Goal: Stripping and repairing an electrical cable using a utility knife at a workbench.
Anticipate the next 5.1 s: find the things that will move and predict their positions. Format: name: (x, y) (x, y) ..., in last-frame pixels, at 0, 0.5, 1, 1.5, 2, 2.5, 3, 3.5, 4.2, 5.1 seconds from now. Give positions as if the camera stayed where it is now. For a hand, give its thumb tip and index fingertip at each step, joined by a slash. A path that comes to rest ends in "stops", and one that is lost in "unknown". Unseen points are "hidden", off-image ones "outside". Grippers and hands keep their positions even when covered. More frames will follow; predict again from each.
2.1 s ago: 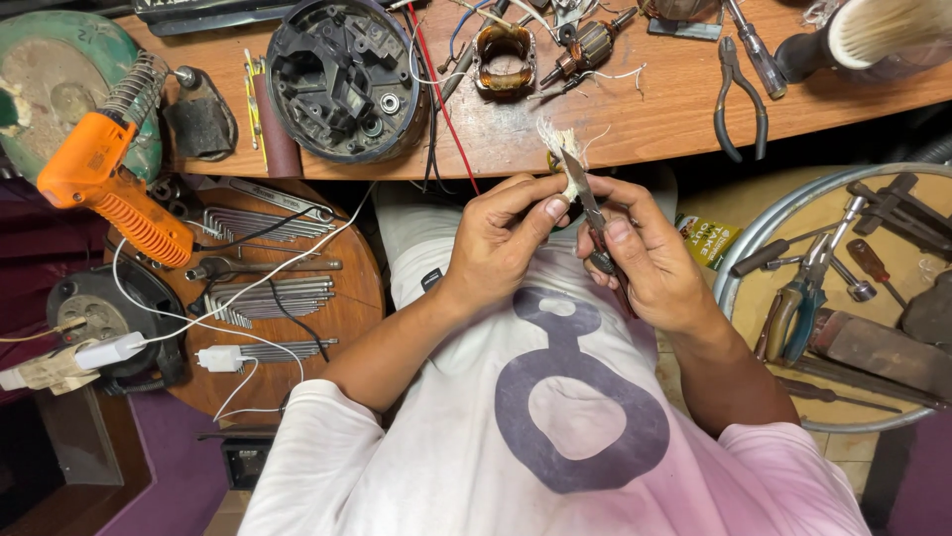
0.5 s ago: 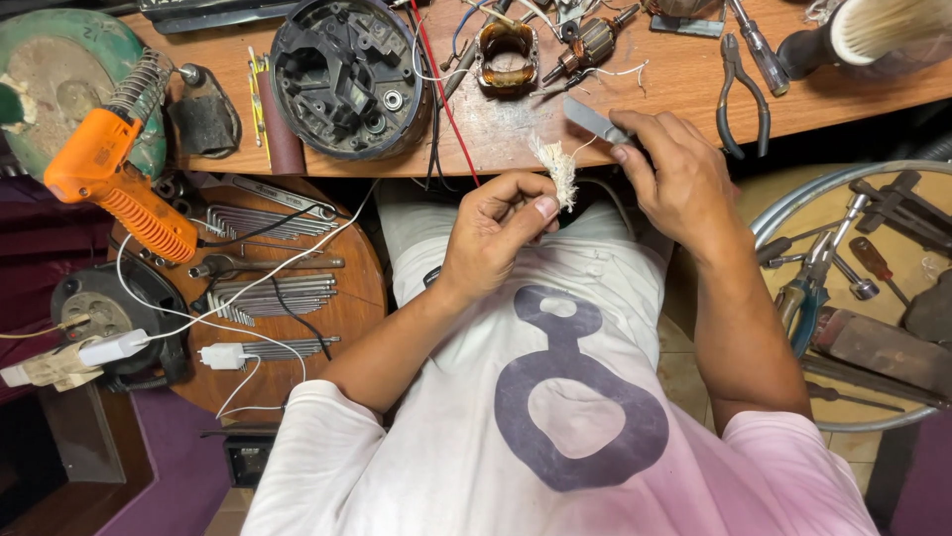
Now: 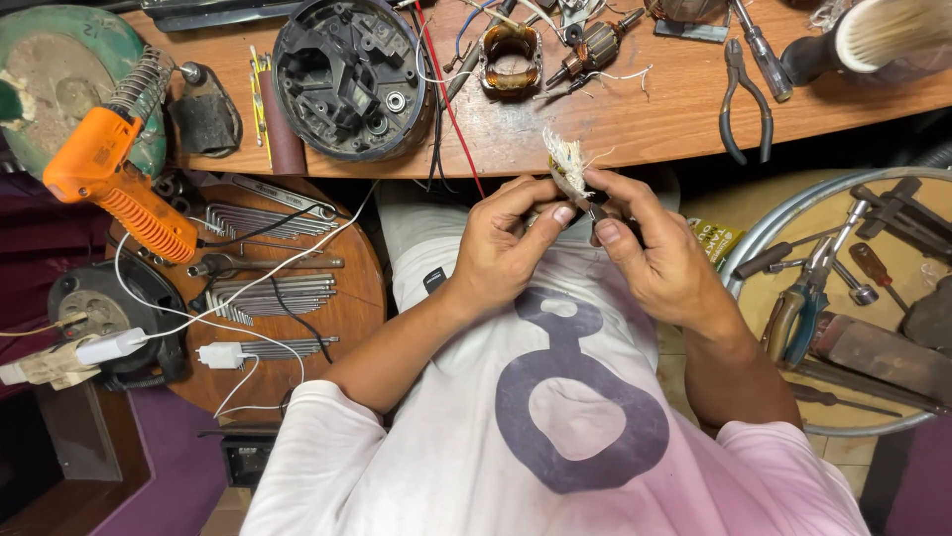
red utility knife: (632, 241) (616, 237) (628, 232) (631, 239) (633, 236) (658, 213) (654, 124) stops
electrical cable with frayed white end: (570, 176) (580, 180) (581, 182) (582, 179) (587, 183) (572, 181) (574, 199) (597, 198) (589, 247) (593, 237)
left hand: (570, 210)/(578, 195) (575, 215)/(585, 201) (575, 213)/(588, 205) (574, 211)/(585, 208) (580, 218)/(594, 215) (567, 214)/(569, 208) (553, 232)/(567, 229) (579, 235)/(586, 232) (587, 257)/(575, 261) (583, 223)/(582, 239)
right hand: (602, 224)/(585, 175) (628, 201)/(599, 186) (612, 214)/(594, 178) (614, 219)/(591, 180) (618, 219)/(597, 184) (662, 173)/(647, 149) (609, 132)/(610, 108) (641, 129)/(648, 93) (602, 235)/(604, 237) (604, 240)/(608, 227)

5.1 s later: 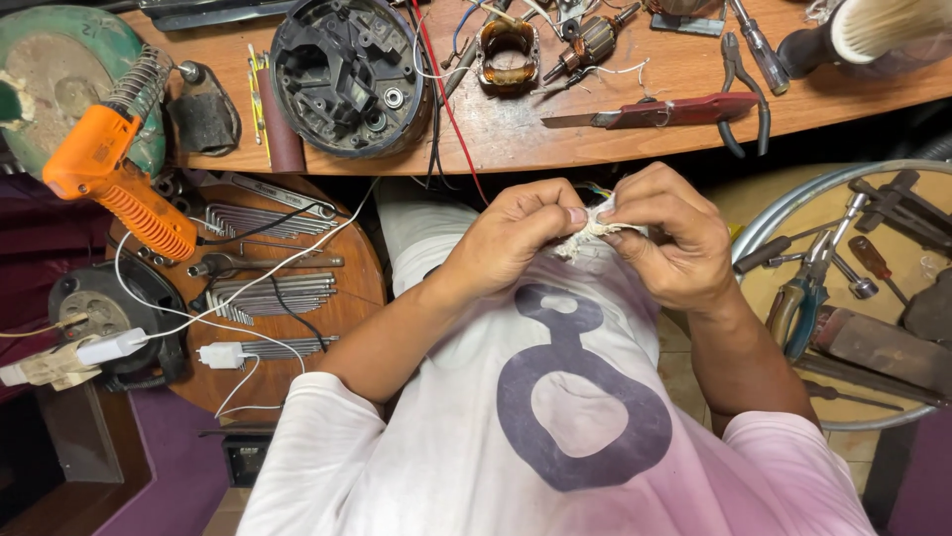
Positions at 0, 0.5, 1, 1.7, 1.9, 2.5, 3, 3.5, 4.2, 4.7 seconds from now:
electrical cable with frayed white end: (591, 228) (596, 210) (596, 220) (592, 204) (589, 210) (585, 197) (593, 191) (588, 208) (597, 195) (608, 218)
left hand: (580, 215)/(580, 230) (584, 208)/(591, 208) (587, 217)/(589, 222) (573, 209)/(574, 208) (574, 213)/(577, 215) (569, 199)/(569, 194) (579, 224)/(561, 190) (583, 231)/(569, 205) (584, 220)/(568, 191) (587, 231)/(565, 192)
right hand: (601, 231)/(605, 218) (625, 198)/(647, 190) (610, 217)/(639, 226) (597, 236)/(610, 219) (605, 233)/(599, 233) (602, 233)/(626, 207) (620, 238)/(647, 212) (605, 217)/(622, 213) (604, 199)/(628, 201) (642, 212)/(669, 174)

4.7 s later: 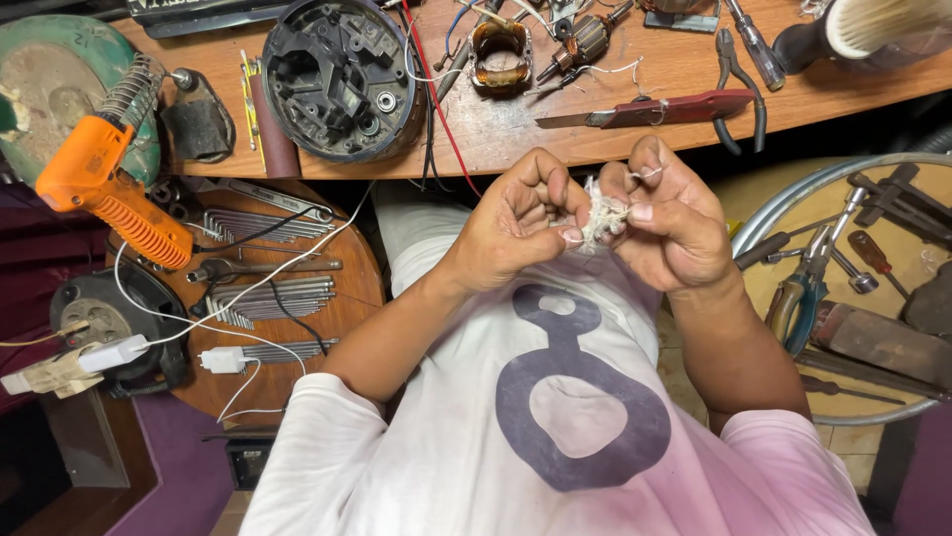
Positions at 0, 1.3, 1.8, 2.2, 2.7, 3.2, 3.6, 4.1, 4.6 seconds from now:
electrical cable with frayed white end: (599, 220) (585, 205) (601, 222) (589, 204) (594, 191) (597, 198) (587, 185) (583, 232) (593, 223)
left hand: (579, 234)/(556, 194) (574, 228)/(555, 206) (584, 245)/(561, 218) (576, 230)/(553, 207) (580, 207)/(563, 194) (583, 217)/(583, 204) (584, 200)/(579, 183) (565, 221)/(556, 228) (568, 220)/(591, 191)
right hand: (634, 214)/(660, 175) (595, 214)/(608, 215) (675, 203)/(679, 167) (592, 222)/(603, 214) (620, 329)/(636, 306) (612, 207)/(612, 197) (606, 207)/(608, 199) (591, 211)/(593, 170) (636, 217)/(627, 201)

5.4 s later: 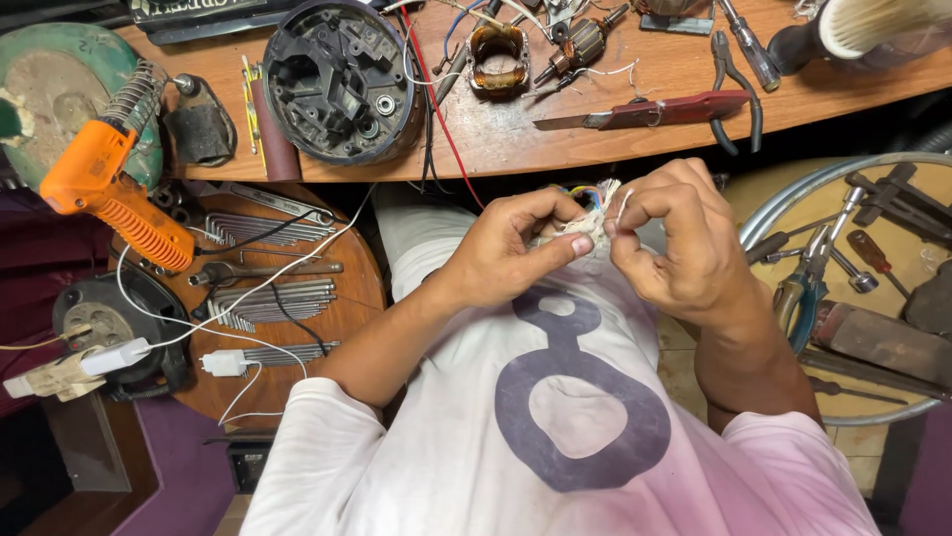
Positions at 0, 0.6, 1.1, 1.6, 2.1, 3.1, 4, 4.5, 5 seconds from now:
red utility knife: (647, 113) (647, 113) (647, 113) (647, 113) (647, 113) (685, 173) (653, 244) (650, 239) (670, 204)
electrical cable with frayed white end: (592, 217) (582, 211) (584, 218) (585, 210) (585, 231) (550, 183) (555, 174) (555, 173) (547, 183)
left hand: (581, 245)/(586, 233) (569, 238)/(572, 230) (589, 235)/(580, 230) (574, 237)/(573, 230) (578, 246)/(577, 241) (536, 206)/(544, 195) (541, 199)/(550, 188) (548, 202)/(552, 196) (560, 191)/(525, 203)
right hand: (612, 210)/(623, 215) (629, 218)/(675, 207) (603, 223)/(625, 210) (604, 223)/(638, 198) (611, 235)/(636, 193) (657, 158)/(658, 109) (609, 239)/(591, 200) (607, 231)/(587, 192) (640, 183)/(632, 148)

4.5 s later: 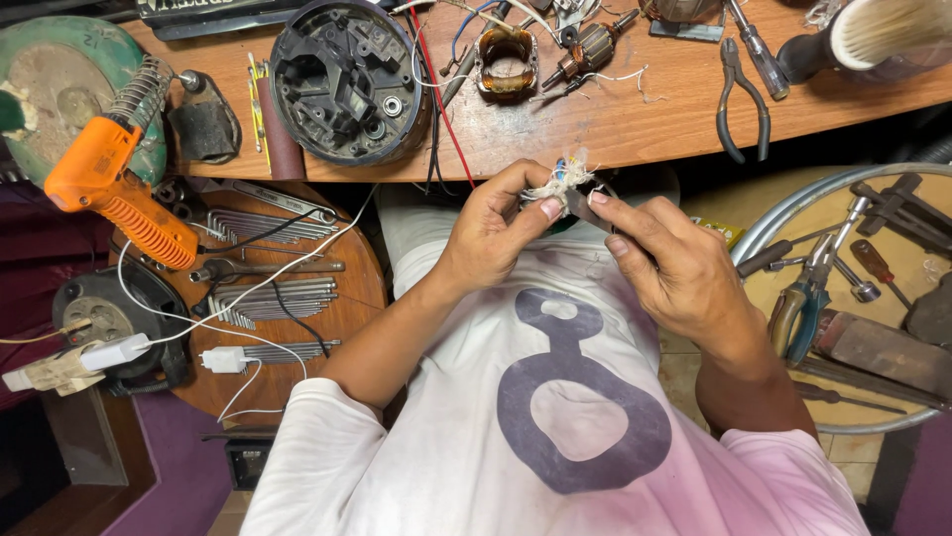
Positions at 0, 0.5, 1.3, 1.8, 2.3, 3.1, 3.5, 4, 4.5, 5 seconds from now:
red utility knife: (657, 250) (679, 215) (654, 124) (636, 94) stops
electrical cable with frayed white end: (564, 182) (555, 192) (561, 194) (572, 201) (579, 208) (582, 215) (586, 216) (581, 227) (569, 200) (578, 198)
left hand: (556, 210)/(560, 205) (569, 200)/(532, 211) (547, 214)/(549, 220) (567, 205)/(573, 228) (556, 209)/(563, 233) (553, 207)/(557, 178) (567, 224)/(572, 215) (580, 232)/(582, 227) (562, 222)/(551, 184) (565, 220)/(549, 188)
right hand: (614, 240)/(596, 202) (649, 193)/(641, 159) (598, 139)/(589, 118) (583, 214)/(584, 190) (594, 232)/(602, 206) (610, 217)/(611, 212) (608, 216)/(616, 203) (599, 224)/(603, 208) (632, 228)/(637, 209) (595, 272)/(600, 265)

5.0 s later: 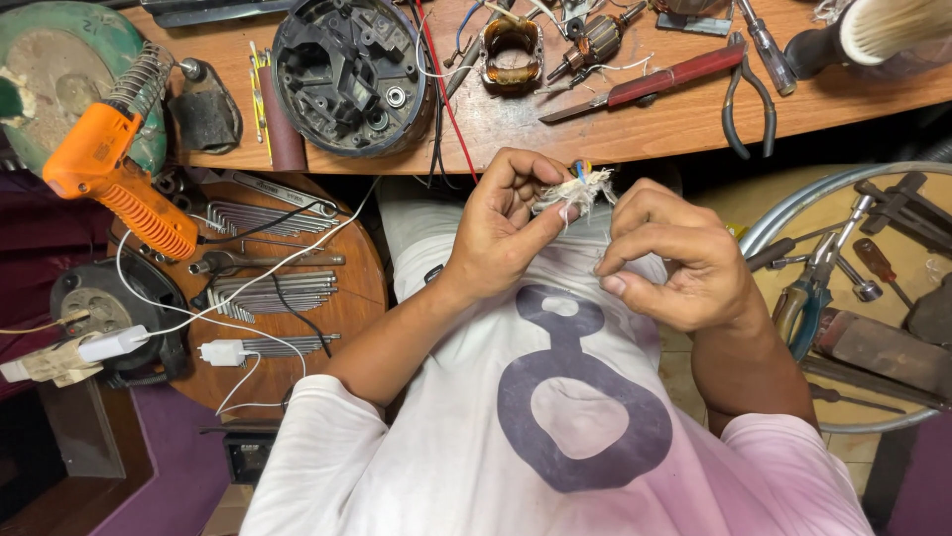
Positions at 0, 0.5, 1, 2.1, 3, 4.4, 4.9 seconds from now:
electrical cable with frayed white end: (583, 189) (588, 190) (586, 194) (587, 197) (586, 211) (565, 189) (587, 195)
left hand: (570, 211)/(554, 179) (577, 207)/(565, 174) (575, 199)/(572, 194) (580, 205)/(581, 206) (573, 198)/(584, 202) (557, 216)/(555, 187) (588, 220)/(582, 198)
right hand: (601, 263)/(606, 257) (616, 195)/(619, 174) (602, 201)/(604, 197) (602, 201)/(610, 190) (600, 228)/(604, 225) (678, 232)/(675, 222) (588, 227)/(592, 228)

